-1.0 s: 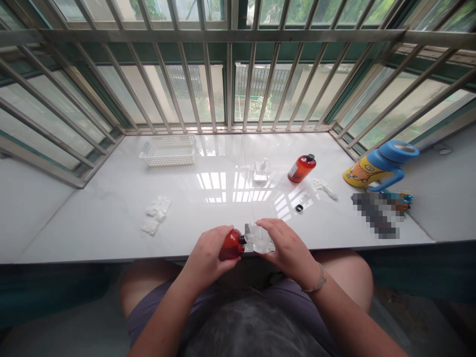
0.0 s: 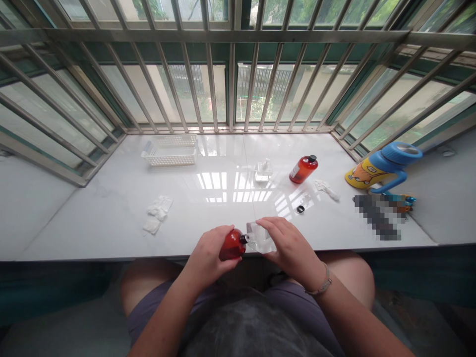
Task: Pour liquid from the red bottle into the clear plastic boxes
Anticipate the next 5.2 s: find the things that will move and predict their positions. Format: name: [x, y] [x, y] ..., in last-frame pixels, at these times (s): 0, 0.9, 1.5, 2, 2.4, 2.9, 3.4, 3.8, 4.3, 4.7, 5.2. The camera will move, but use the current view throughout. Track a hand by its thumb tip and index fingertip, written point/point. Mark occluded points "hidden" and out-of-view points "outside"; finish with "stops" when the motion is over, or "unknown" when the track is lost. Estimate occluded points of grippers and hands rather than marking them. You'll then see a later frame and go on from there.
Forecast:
right hand: [263, 244]/[255, 225] [264, 242]/[254, 223] [264, 242]/[253, 222] [266, 241]/[252, 222] [270, 241]/[253, 222] [275, 242]/[252, 221] stops

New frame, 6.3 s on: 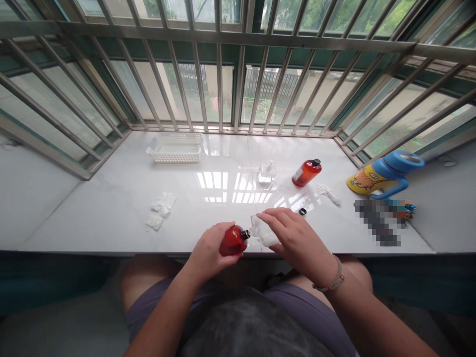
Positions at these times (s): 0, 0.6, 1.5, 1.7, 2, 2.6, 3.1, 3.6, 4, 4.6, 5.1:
open red bottle: [233, 240] [232, 240] [224, 235] [224, 233] [226, 234] [230, 236] stops
clear square plastic container: [264, 231] [263, 230] [257, 223] [258, 220] [259, 220] [259, 221] [258, 223] [260, 222] [262, 221] stops
left hand: [237, 254]/[236, 225] [236, 254]/[235, 225] [233, 247]/[223, 219] [232, 245]/[220, 217] [235, 248]/[225, 220] [240, 250]/[229, 222] [242, 253]/[231, 222] stops
right hand: [277, 238]/[256, 217] [275, 238]/[256, 217] [258, 232]/[254, 207] [255, 230]/[255, 204] [264, 226]/[255, 205] [267, 228]/[251, 208] [268, 228]/[250, 209] [268, 227]/[250, 209] [271, 227]/[251, 208] stops

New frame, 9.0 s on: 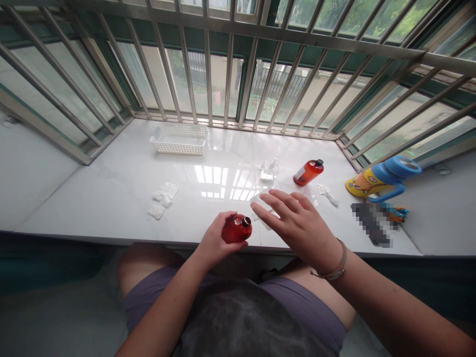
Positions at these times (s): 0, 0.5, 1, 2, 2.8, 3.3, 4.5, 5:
open red bottle: [237, 228] [236, 228] [236, 228] [236, 228] [233, 229] [227, 197] [235, 183] [235, 183]
clear square plastic container: [267, 208] [266, 207] [266, 207] [264, 205] [262, 214] [291, 220] [293, 217] [292, 216]
crumpled white tissue: [166, 193] [166, 193] [166, 193] [166, 193] [166, 193] [166, 193] [172, 191] [212, 226]
left hand: [245, 244]/[236, 215] [245, 244]/[236, 215] [246, 244]/[236, 215] [245, 243]/[237, 215] [243, 243]/[234, 215] [236, 207]/[223, 186] [167, 198]/[168, 202] [198, 239]/[208, 236]
right hand: [271, 215]/[253, 207] [271, 215]/[252, 208] [270, 216]/[251, 208] [269, 217]/[249, 211] [266, 219]/[259, 199] [284, 227]/[298, 212] [286, 222]/[303, 209] [286, 222]/[303, 210]

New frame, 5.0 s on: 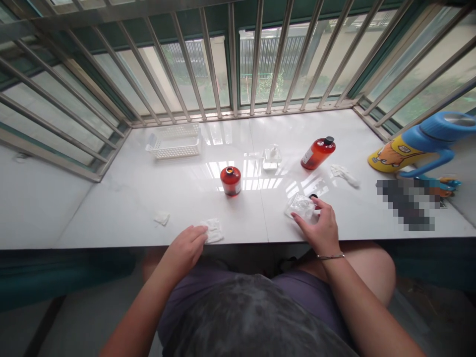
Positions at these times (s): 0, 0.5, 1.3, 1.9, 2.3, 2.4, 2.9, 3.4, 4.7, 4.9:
clear square plastic container: [300, 207] [302, 209] [301, 209] [302, 208] [302, 208] [301, 208] [301, 208] [303, 208] [322, 207] [325, 206]
crumpled white tissue: [210, 230] [220, 233] [233, 232] [239, 231] [242, 234] [238, 236] [216, 227] [224, 225] [286, 193] [294, 189]
left hand: [202, 243]/[212, 238] [209, 249]/[224, 239] [223, 247]/[237, 238] [229, 246]/[244, 237] [233, 246]/[245, 241] [225, 241]/[235, 233] [217, 243]/[224, 229] [220, 229]/[224, 225] unknown
right hand: [294, 215]/[313, 199] [294, 215]/[313, 199] [294, 215]/[313, 199] [295, 215]/[313, 199] [294, 215]/[313, 199] [294, 215]/[313, 199] [293, 215]/[312, 199] [293, 215]/[313, 199] [310, 214]/[339, 203] [313, 214]/[342, 204]

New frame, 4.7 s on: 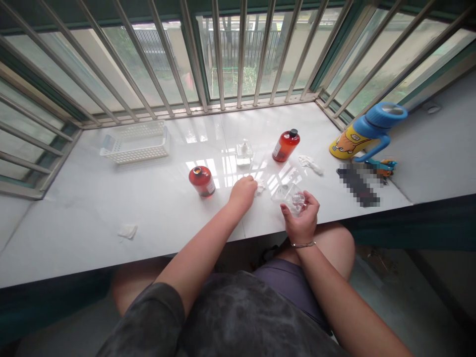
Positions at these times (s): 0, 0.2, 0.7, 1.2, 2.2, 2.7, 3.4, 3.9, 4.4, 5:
open red bottle: [202, 180] [202, 180] [202, 180] [202, 180] [202, 180] [202, 180] [201, 178] [209, 202] [215, 216] [215, 216]
clear square plastic container: [290, 198] [293, 197] [298, 199] [301, 199] [292, 200] [290, 200] [272, 205] stops
crumpled white tissue: [257, 189] [265, 184] [269, 203] [276, 217] [146, 209] [150, 202] stops
small black bottle cap: [284, 189] [284, 189] [284, 189] [284, 189] [284, 189] [284, 189] [284, 189] [284, 189] [284, 189] [266, 204]
right hand: [281, 206]/[305, 193] [283, 206]/[307, 193] [289, 208]/[312, 194] [293, 208]/[314, 195] [285, 208]/[307, 194] [282, 208]/[303, 193] [266, 209]/[281, 191] [292, 205]/[291, 192] [283, 194]/[282, 185] [265, 209]/[273, 192]

